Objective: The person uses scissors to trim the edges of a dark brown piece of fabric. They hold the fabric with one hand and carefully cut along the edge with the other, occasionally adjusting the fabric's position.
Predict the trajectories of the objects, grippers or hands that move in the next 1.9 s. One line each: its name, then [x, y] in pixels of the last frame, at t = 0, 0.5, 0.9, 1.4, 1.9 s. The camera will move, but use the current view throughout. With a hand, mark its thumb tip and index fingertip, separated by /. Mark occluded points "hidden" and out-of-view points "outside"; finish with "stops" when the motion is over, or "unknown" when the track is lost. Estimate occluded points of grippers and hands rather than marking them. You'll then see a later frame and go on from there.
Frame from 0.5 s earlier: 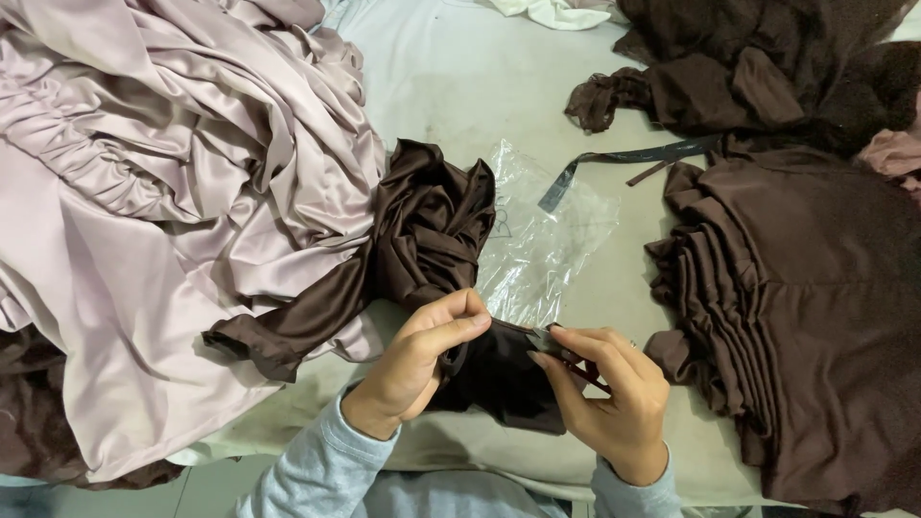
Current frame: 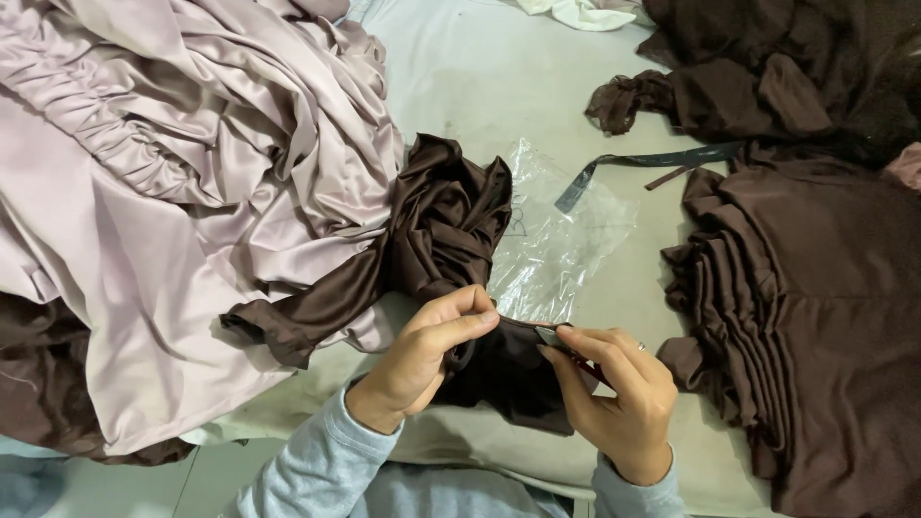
small red-handled thread scissors: [574, 354] [601, 361] [582, 374] [583, 371] [578, 362]
left hand: [494, 313]/[483, 333] [489, 320]/[483, 331] [496, 321]/[493, 334] [493, 319]/[489, 333] [503, 324]/[513, 341]
right hand: [552, 343]/[563, 337] [581, 352]/[598, 334] [561, 370]/[578, 349] [565, 362]/[573, 349] [578, 360]/[582, 345]

